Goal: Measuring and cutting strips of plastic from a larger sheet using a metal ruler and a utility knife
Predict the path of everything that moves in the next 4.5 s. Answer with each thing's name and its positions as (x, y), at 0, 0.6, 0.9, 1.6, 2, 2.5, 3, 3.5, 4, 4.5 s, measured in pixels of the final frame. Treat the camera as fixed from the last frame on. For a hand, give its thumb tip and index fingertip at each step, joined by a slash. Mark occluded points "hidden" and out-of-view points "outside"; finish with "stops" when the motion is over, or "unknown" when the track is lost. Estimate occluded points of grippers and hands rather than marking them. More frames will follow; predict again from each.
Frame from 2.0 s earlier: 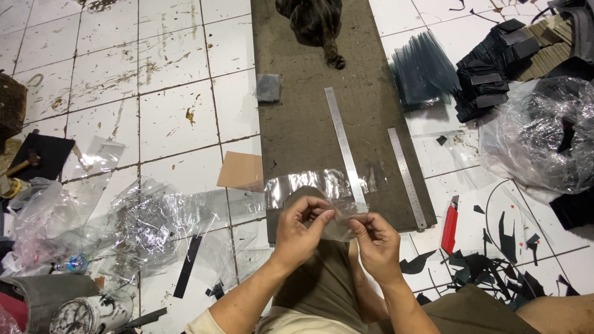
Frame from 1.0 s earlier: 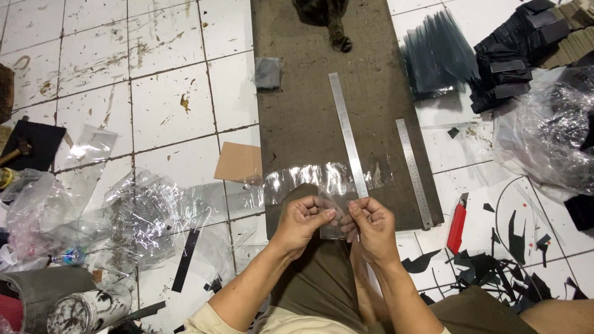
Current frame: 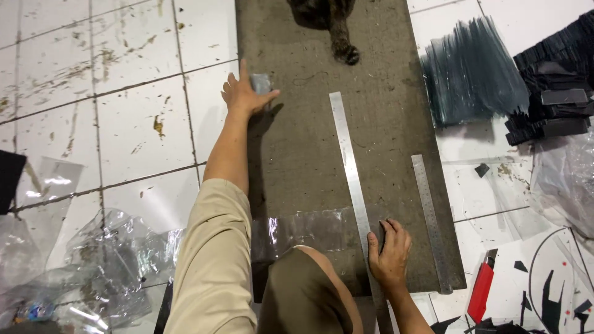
long steel ruler: (360, 206) (360, 206) (360, 206) (368, 218) (368, 214) stops
short steel ruler: (431, 222) (431, 222) (431, 222) (431, 222) (442, 225) (478, 252) (469, 252) stops
long clear plastic strip: (269, 237) (269, 237) (252, 243) (272, 244) (271, 245) (262, 251) stops
small clear plastic piece: (259, 85) (262, 79) (273, 121) stops
left hand: (279, 95)/(243, 61) (280, 80)/(251, 57) (323, 240)/(323, 205) (376, 255)/(367, 206) (377, 265)/(368, 209) (376, 267)/(372, 211) (375, 267)/(377, 215) (375, 269)/(368, 213) stops
right hand: (370, 236)/(382, 223) (369, 231)/(380, 217) (365, 245)/(380, 233) (425, 267)/(438, 260) (440, 238)/(448, 234) (458, 246)/(472, 251) (448, 244)/(463, 249) stops

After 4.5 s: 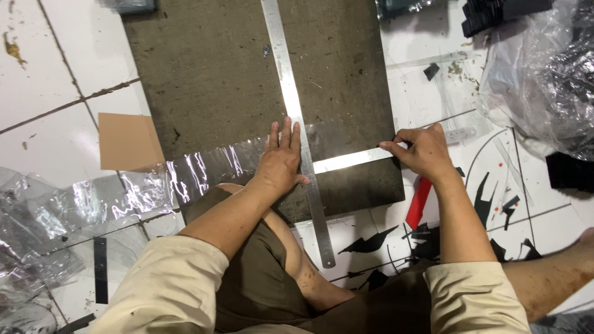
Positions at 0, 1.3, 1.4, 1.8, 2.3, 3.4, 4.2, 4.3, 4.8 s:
short steel ruler: (395, 151) (389, 117) (389, 117) (388, 117) (383, 115) (359, 128) stops
red utility knife: (419, 200) (419, 200) (419, 200) (419, 200) (419, 200) (318, 162) (326, 208) (333, 195) (316, 152)
right hand: (381, 146)/(395, 147) (375, 115)/(389, 116) (375, 114)/(389, 116) (375, 114)/(390, 116) (394, 121)/(388, 119) (318, 171)/(318, 145) (334, 222)/(325, 192) (335, 211)/(326, 180) (320, 162)/(314, 140)

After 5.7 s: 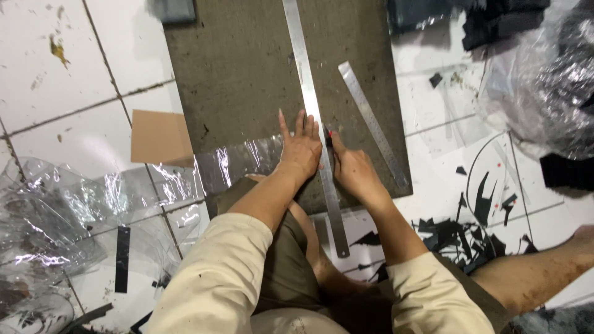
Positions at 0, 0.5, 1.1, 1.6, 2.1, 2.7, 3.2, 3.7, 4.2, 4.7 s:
long steel ruler: (315, 120) (314, 119) (316, 119) (317, 122) (317, 119) (318, 131) (317, 136) (317, 136) (317, 136) (325, 146)
red utility knife: (335, 145) (344, 203) (336, 147) (357, 172) (341, 156) (436, 185) (440, 201) stops
small clear plastic piece: hidden hidden hidden hidden hidden (347, 141) (330, 123) outside outside (179, 15)
left hand: (321, 169)/(314, 124) (321, 169)/(315, 123) (322, 168)/(316, 124) (322, 166)/(317, 122) (324, 164)/(317, 119) (330, 160)/(327, 120) (319, 110)/(323, 93) outside (218, 17)/outside (225, 200)/(227, 156)
right hand: (338, 155)/(331, 136) (353, 220)/(345, 190) (340, 159)/(334, 135) (355, 184)/(352, 155) (340, 169)/(334, 140) (421, 194)/(433, 171) (371, 171)/(383, 151) (361, 173)/(372, 159) (359, 169)/(370, 154) (329, 225)/(348, 203)

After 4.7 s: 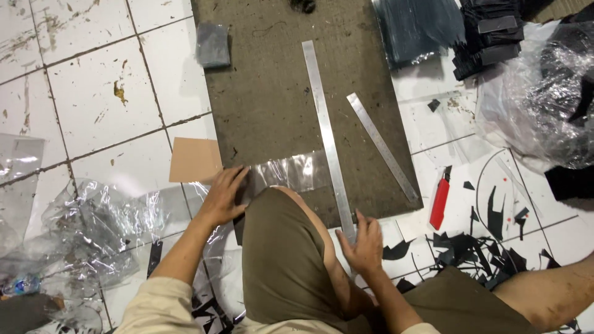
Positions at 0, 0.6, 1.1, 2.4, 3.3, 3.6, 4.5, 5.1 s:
short steel ruler: (383, 148) (383, 148) (383, 150) (406, 174) stops
long clear plastic strip: (227, 189) (246, 183) (246, 185) (241, 192) stops
left hand: (244, 208)/(248, 168) (271, 176)/(284, 157) (333, 196)/(324, 149) (331, 202)/(331, 153) (332, 205)/(323, 152) stops
right hand: (337, 232)/(355, 211) (338, 234)/(352, 213) (375, 166)/(388, 156) (394, 174)/(407, 177) stops

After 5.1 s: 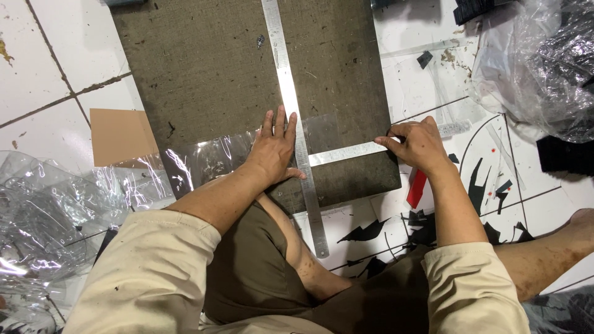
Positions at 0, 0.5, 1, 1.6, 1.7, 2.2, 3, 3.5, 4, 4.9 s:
short steel ruler: (390, 144) (390, 143) (393, 130) (388, 112) (389, 112) (387, 111) (360, 119) stops
red utility knife: (417, 186) (417, 186) (417, 186) (417, 186) (417, 186) (417, 186) (421, 168) (370, 183) (307, 150) (310, 143)
left hand: (303, 179)/(293, 114) (303, 178)/(293, 115) (303, 179)/(294, 114) (303, 178)/(295, 114) (304, 178)/(294, 114) (304, 177)/(294, 113) (304, 175)/(295, 115) (302, 171)/(293, 117) (301, 167)/(293, 112) (303, 165)/(294, 110)
right hand: (378, 141)/(391, 144) (378, 140)/(391, 144) (383, 127)/(395, 131) (377, 111)/(388, 113) (377, 111)/(389, 114) (375, 110)/(388, 113) (401, 159)/(425, 149) (368, 182)/(374, 154) (318, 154)/(313, 130) (322, 146)/(318, 120)

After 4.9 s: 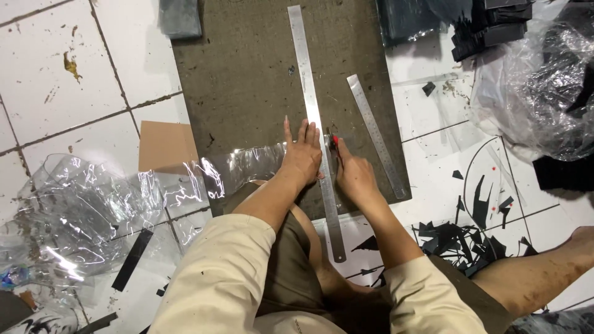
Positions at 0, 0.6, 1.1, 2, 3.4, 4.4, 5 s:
red utility knife: (337, 152) (343, 208) (333, 153) (350, 160) (427, 167) (432, 177) (432, 177)
small clear plastic piece: hidden hidden hidden hidden (335, 137) outside outside
left hand: (323, 180)/(316, 131) (322, 178)/(317, 131) (321, 179)/(316, 131) (321, 179)/(316, 130) (334, 150)/(337, 125) (206, 1)/outside outside
right hand: (341, 161)/(338, 139) (351, 227)/(346, 197) (338, 164)/(334, 144) (348, 173)/(348, 150) (417, 182)/(428, 165) (354, 171)/(364, 156) (354, 167)/(364, 151)

